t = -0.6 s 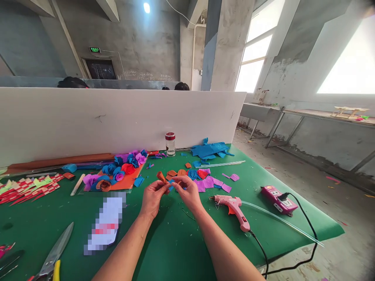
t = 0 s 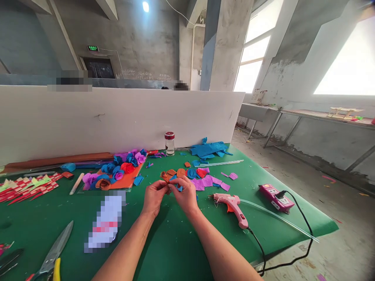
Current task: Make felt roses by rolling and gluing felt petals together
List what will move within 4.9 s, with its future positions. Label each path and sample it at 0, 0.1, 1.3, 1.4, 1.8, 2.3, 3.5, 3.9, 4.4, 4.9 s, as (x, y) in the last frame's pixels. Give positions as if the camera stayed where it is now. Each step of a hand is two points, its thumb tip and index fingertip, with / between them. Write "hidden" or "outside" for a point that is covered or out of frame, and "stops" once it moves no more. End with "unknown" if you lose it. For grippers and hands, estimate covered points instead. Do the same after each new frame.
pink hot glue gun: (232, 205) (232, 205) (225, 198) (232, 201) (233, 201) (216, 191) (192, 189) stops
right hand: (171, 184)/(169, 184) (171, 185)/(167, 184) (223, 191)/(222, 194) (235, 197)/(239, 205) (234, 205)/(241, 215) (217, 196)/(213, 202) (193, 200)/(191, 193) (193, 200)/(191, 192) (193, 199)/(190, 192) (195, 199)/(194, 193)

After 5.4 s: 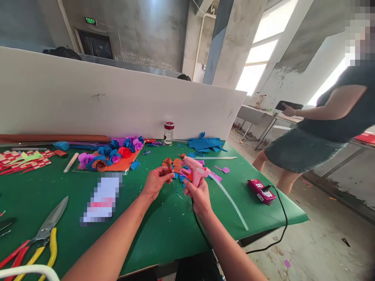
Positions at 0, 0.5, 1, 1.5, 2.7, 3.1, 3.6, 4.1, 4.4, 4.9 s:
orange-brown felt rosebud on a stem: (169, 164) (171, 170) (170, 170) (174, 170) hidden (169, 174) (171, 174) (169, 175) (166, 168) (169, 161)
pink hot glue gun: (195, 168) (183, 169) (181, 168) (186, 169) (175, 177) (204, 173) (228, 187) (224, 185) stops
left hand: (176, 175)/(172, 173) (177, 174)/(174, 173) (176, 174)/(173, 173) (177, 177)/(173, 176) (171, 180)/(170, 175) (172, 174)/(169, 173) (174, 175)/(172, 174) (171, 173)/(172, 174) (170, 170)/(169, 170) (170, 166)/(167, 168)
right hand: (184, 179)/(185, 173) (177, 181)/(175, 171) (177, 180)/(175, 172) (178, 181)/(178, 175) (173, 190)/(172, 189) (198, 186)/(201, 183) (229, 198)/(231, 198) (229, 196)/(230, 197) (229, 195)/(231, 196) (227, 183)/(230, 189)

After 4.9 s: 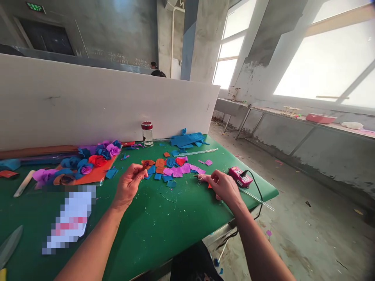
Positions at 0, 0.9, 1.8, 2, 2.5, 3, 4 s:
orange-brown felt rosebud on a stem: (145, 165) (136, 170) (141, 171) (141, 172) (115, 151) (71, 117) outside
left hand: (147, 171)/(144, 174) (144, 171)/(142, 172) (147, 173)/(144, 177) (147, 173)/(145, 176) (132, 155)/(133, 157) (109, 116)/(111, 111) (38, 135)/(37, 128)
right hand: (207, 178)/(211, 183) (166, 170)/(164, 171) (166, 172)/(165, 173) (165, 173)/(165, 175) (163, 165)/(160, 164) (120, 214)/(57, 238) unknown

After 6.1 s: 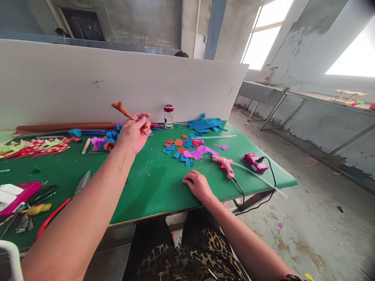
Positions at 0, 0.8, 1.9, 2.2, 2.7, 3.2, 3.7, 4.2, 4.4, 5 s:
orange-brown felt rosebud on a stem: (120, 108) (130, 117) (148, 133) (147, 136) (148, 138) stops
left hand: (148, 117)/(148, 116) (154, 126)/(153, 125) (164, 138)/(164, 137) (162, 141)/(162, 141) (161, 142)/(162, 144) stops
right hand: (185, 180)/(183, 182) (260, 245)/(271, 257) (250, 202)/(245, 200) (185, 170)/(182, 171) (184, 142)/(182, 144) (176, 144)/(177, 145) (179, 143)/(179, 144) (180, 142)/(179, 143) (182, 140)/(180, 142) (176, 137)/(175, 141)

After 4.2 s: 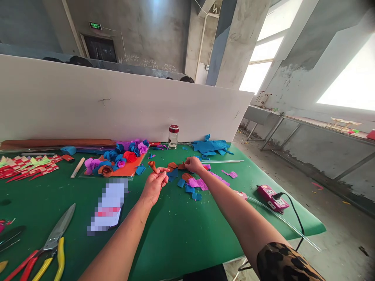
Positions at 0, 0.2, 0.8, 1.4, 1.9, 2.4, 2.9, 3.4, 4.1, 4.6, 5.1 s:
orange-brown felt rosebud on a stem: (153, 165) (153, 166) (154, 166) (178, 180) (182, 182) (185, 185) (187, 188) (189, 192) stops
pink hot glue gun: (242, 195) (242, 195) (242, 195) (242, 195) (242, 195) (243, 195) (226, 212) (215, 210) (209, 210) stops
orange-brown felt petal: (182, 166) (186, 162) (185, 166) (187, 206) (185, 207) (186, 209) (186, 213) stops
left hand: (169, 172)/(169, 172) (169, 172)/(169, 171) (171, 170)/(172, 173) (188, 199)/(184, 198) (188, 201)/(182, 201) (187, 203)/(182, 202) (187, 207)/(183, 207) (184, 209)/(183, 208) stops
right hand: (187, 166)/(185, 167) (189, 165)/(187, 167) (186, 165)/(184, 168) (187, 202)/(191, 203) (222, 199)/(222, 202) (245, 204)/(250, 210) (230, 215)/(221, 220) (217, 213)/(215, 226) (211, 216)/(215, 228) (212, 217)/(212, 225) (211, 217)/(209, 222)

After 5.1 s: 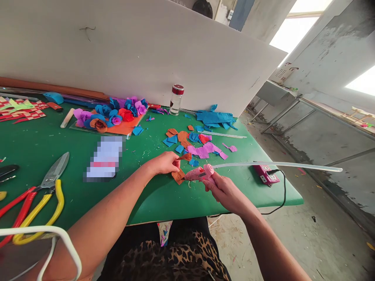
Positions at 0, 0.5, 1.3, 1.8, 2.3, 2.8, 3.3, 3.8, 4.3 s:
orange-brown felt rosebud on a stem: (186, 158) (187, 157) (187, 158) (187, 157) (187, 158) (187, 158) (186, 158) (180, 147) (180, 145)
pink hot glue gun: (203, 175) (204, 174) (203, 174) (201, 175) (204, 174) (207, 172) (214, 174) (223, 176) (239, 172)
left hand: (177, 171)/(177, 171) (176, 171)/(177, 172) (176, 171)/(177, 172) (176, 171)/(177, 171) (177, 171)/(177, 171) (177, 171)/(177, 172) (178, 171)/(177, 171) (184, 169)/(180, 169) (187, 169)/(182, 169)
right hand: (205, 179)/(201, 184) (207, 178)/(198, 177) (206, 179)/(200, 181) (203, 181)/(200, 183) unknown

